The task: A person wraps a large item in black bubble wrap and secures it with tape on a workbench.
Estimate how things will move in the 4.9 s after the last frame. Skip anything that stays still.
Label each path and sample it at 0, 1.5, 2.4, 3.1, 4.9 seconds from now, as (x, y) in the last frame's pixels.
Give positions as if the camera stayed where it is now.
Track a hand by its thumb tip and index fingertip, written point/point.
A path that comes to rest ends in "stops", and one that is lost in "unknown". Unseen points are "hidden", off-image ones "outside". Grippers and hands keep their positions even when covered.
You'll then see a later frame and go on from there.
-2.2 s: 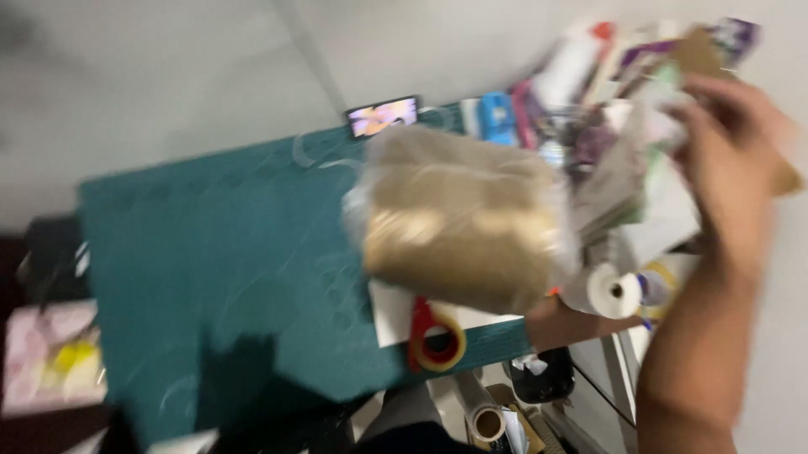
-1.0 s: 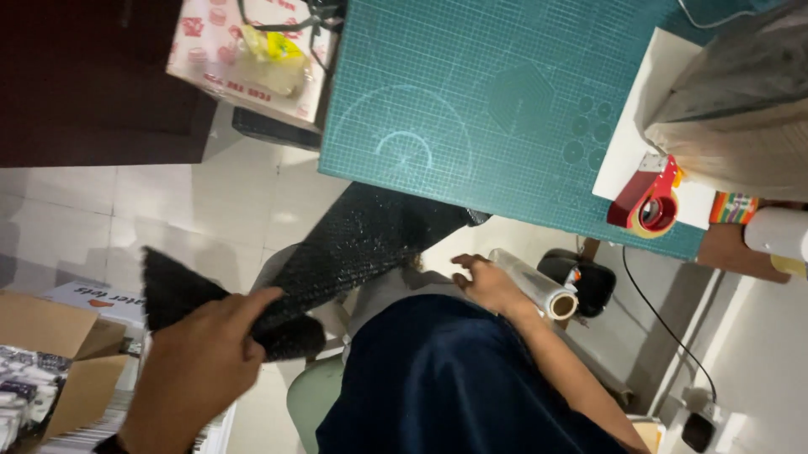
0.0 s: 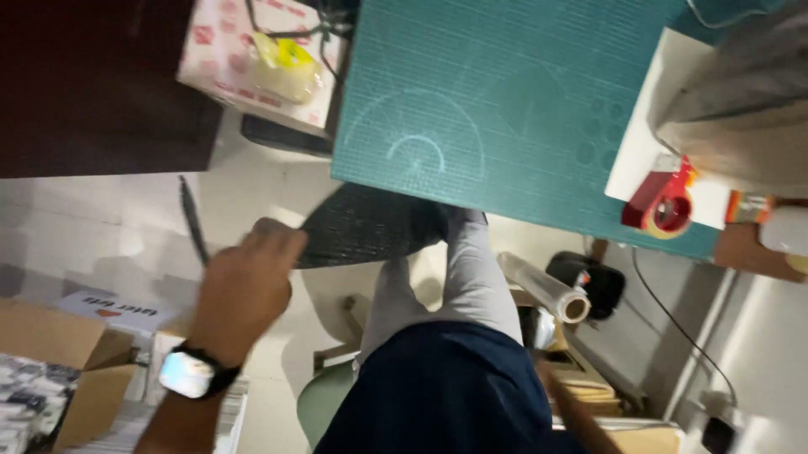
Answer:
black bubble wrap sheet: (353, 230) (503, 249) (536, 238) (699, 196) hidden
left hand: (280, 269)/(297, 244) (402, 195)/(351, 149) (396, 127)/(390, 80) (538, 7)/(562, 5) unknown
right hand: (538, 288)/(541, 280) (751, 369)/(687, 342) (736, 340)/(720, 298) outside unknown

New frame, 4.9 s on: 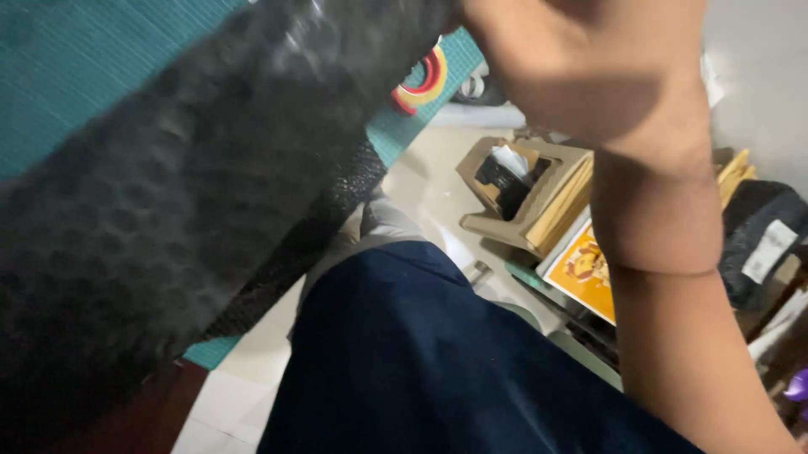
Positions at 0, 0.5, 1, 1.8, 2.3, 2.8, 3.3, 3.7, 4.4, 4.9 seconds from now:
black bubble wrap sheet: hidden (248, 132) (209, 49) (274, 120) (275, 122) (276, 116) (274, 98) (261, 81) (246, 64) (236, 49)

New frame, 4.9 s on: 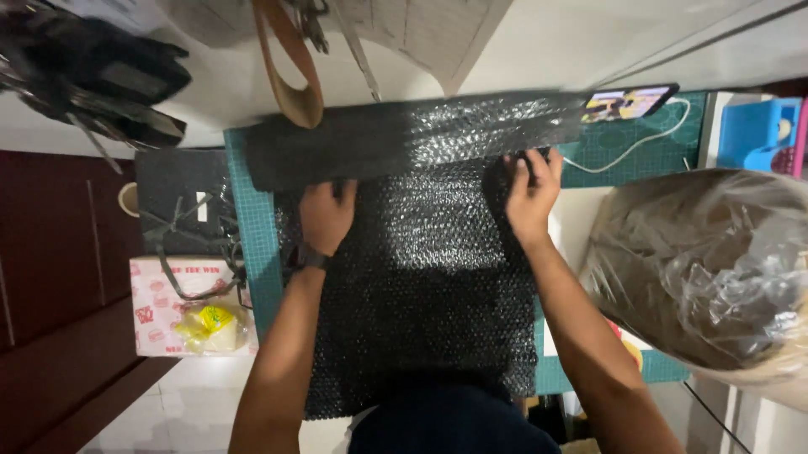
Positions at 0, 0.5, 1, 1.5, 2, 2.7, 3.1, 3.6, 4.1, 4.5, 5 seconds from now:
black bubble wrap sheet: (417, 246) (426, 235) (415, 242) (417, 263) (452, 328) stops
large brown package in clear plastic: (713, 277) (713, 277) (713, 277) (713, 277) outside (617, 247) (545, 237) (466, 344) (420, 320) (432, 299) (418, 321)
left hand: (347, 179)/(336, 164) (368, 153)/(353, 134) (403, 274)/(400, 246) (406, 281)/(400, 253) (779, 354)/(766, 258) (540, 237)/(540, 212) (477, 199)/(465, 192) (379, 311)/(381, 299) (361, 354)/(364, 347) (374, 358)/(377, 356) (311, 356)/(316, 319)
right hand: (525, 164)/(526, 150) (489, 146)/(502, 125) (466, 228)/(478, 200) (497, 274)/(507, 249) outside (807, 418)/(772, 350) (692, 257)/(696, 233) (625, 385)/(639, 322) (439, 293)/(446, 242) (374, 274)/(371, 225) (526, 288)/(520, 250)

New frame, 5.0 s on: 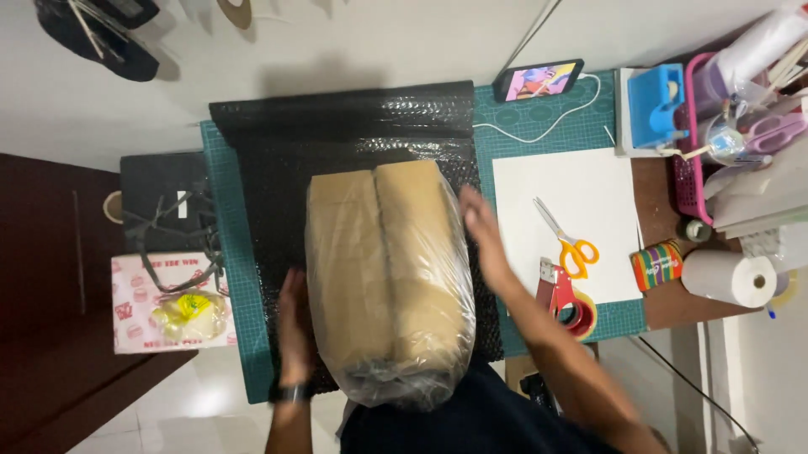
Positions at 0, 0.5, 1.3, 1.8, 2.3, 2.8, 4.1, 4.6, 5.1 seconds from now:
black bubble wrap sheet: (341, 158) (341, 158) (370, 163) (370, 147) (366, 248) (371, 227) (354, 139) (358, 135) (376, 147)
large brown package in clear plastic: (389, 284) (402, 287) (403, 295) (403, 295) (403, 295) (403, 295) (390, 269) (389, 288) (389, 288)
left hand: (284, 297)/(290, 274) (307, 277)/(317, 252) (309, 157)/(307, 149) (280, 150)/(282, 147) (311, 327)/(309, 314) (358, 284)/(359, 258) (288, 242)/(302, 225) (270, 111)/(254, 81) (286, 95)/(269, 98)
right hand: (468, 210)/(464, 188) (480, 237)/(464, 219) (440, 159)/(439, 156) (508, 118)/(502, 118) (500, 291)/(500, 291) (429, 255)/(415, 240) (450, 230)/(443, 219) (445, 84)/(452, 45) (456, 119)/(446, 108)

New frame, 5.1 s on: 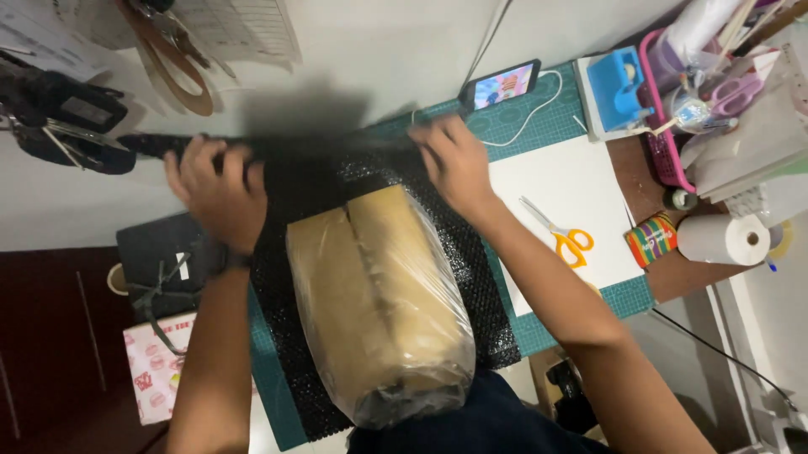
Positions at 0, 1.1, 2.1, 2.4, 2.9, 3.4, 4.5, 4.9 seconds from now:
black bubble wrap sheet: (353, 183) (350, 264) (363, 260) (366, 258) (371, 261) (366, 258) (321, 268) (325, 276)
large brown package in clear plastic: (381, 306) (381, 306) (381, 306) (381, 306) (381, 306) (381, 306) (411, 333) (412, 329)
red tape dispenser: (568, 300) (568, 300) (568, 300) (568, 300) (567, 291) (609, 307) (381, 370) (410, 421)
left hand: (257, 154)/(241, 160) (377, 348)/(368, 310) (375, 329)/(365, 301) (372, 341)/(364, 314) (376, 339)/(366, 312) (368, 343)/(366, 316) (348, 345)/(353, 322) (355, 347)/(359, 321)
right hand: (423, 144)/(412, 137) (400, 316)/(379, 287) (386, 343)/(381, 295) (398, 347)/(386, 307) (541, 304)/(579, 283) (604, 320)/(628, 304) (362, 389)/(384, 345) (393, 434)/(411, 383)

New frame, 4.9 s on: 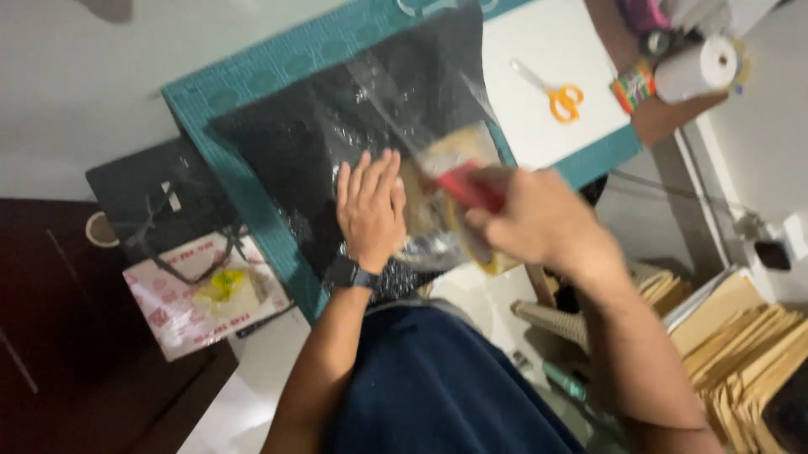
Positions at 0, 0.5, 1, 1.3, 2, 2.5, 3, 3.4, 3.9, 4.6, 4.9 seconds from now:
black bubble wrap sheet: (347, 132) (371, 130) (391, 139) (391, 139) (391, 139) (391, 139) (384, 132) (384, 142) (398, 147) (414, 159) (418, 168)
large brown package in clear plastic: (436, 195) (453, 197) (448, 195) (446, 192) (426, 185) (426, 196) stops
red tape dispenser: (477, 204) (519, 333) (510, 336) (498, 329) (492, 322) (565, 187) (576, 150) stops
left hand: (398, 179)/(397, 154) (407, 195)/(401, 161) (452, 237)/(452, 199) (441, 231)/(453, 198) (464, 257)/(464, 246) (399, 285)/(400, 275) (343, 314)/(323, 324) (352, 318)/(345, 333) (369, 333)/(361, 322) (396, 346)/(384, 334) (386, 348)/(373, 335)
right hand: (466, 214)/(467, 182) (523, 381)/(526, 321) (509, 375)/(514, 327) (494, 366)/(499, 324) (472, 304)/(476, 297) (557, 210)/(560, 185) (545, 208)/(551, 200) (514, 235)/(512, 218) (536, 237)/(546, 238) (550, 250)/(549, 233) (559, 244)/(552, 232)

